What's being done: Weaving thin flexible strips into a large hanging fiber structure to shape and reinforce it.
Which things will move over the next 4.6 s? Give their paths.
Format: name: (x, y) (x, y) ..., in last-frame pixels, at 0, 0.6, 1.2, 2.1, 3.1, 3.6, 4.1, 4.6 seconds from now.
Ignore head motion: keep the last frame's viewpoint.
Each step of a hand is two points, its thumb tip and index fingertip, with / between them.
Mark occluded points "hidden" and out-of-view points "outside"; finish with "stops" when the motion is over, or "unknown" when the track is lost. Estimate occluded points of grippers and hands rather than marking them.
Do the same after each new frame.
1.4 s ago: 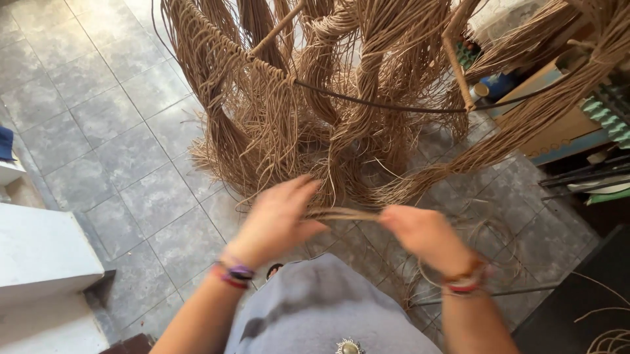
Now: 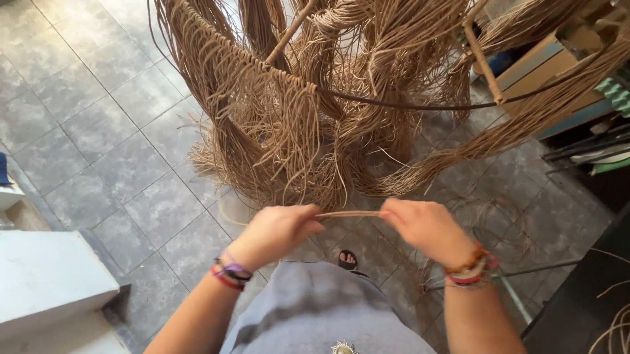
thin tan fiber strip: (349, 213) (368, 181) (383, 149) (383, 121) (401, 126) (396, 136) (402, 129) (398, 129)
left hand: (321, 226)/(316, 217) (346, 180)/(346, 182) (365, 171)/(363, 134) (378, 125)/(376, 121) (375, 111)/(378, 108) (309, 165)/(302, 155) (395, 110)/(397, 104) (405, 161)/(383, 122)
right hand: (385, 213)/(385, 215) (393, 184)/(396, 192) (418, 148)/(412, 152) (394, 113)/(386, 101) (414, 146)/(408, 142) (401, 146)/(396, 155) (400, 145)/(395, 151) (401, 143)/(396, 145)

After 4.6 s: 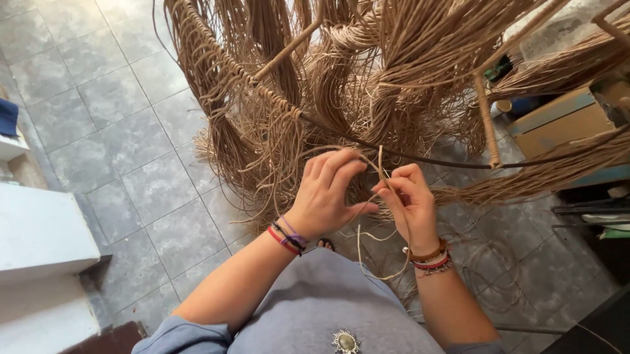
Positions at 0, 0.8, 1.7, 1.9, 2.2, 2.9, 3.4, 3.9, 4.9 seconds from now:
thin tan fiber strip: (380, 172) (375, 173) (370, 165) (367, 160) (357, 170) (343, 163) (343, 164) (293, 135) hidden
left hand: (381, 208)/(364, 163) (329, 173)/(334, 162) (358, 208)/(374, 182) (346, 148)/(356, 180) (308, 83)/(317, 129) (293, 129)/(302, 159) (299, 148)/(300, 184) (280, 160)/(286, 174) outside
right hand: (381, 188)/(377, 187) (372, 191)/(365, 194) (367, 189)/(356, 200) (372, 184)/(369, 178) (369, 196)/(356, 195) (344, 209)/(334, 210) (361, 162)/(370, 160) (367, 161)/(374, 162) outside

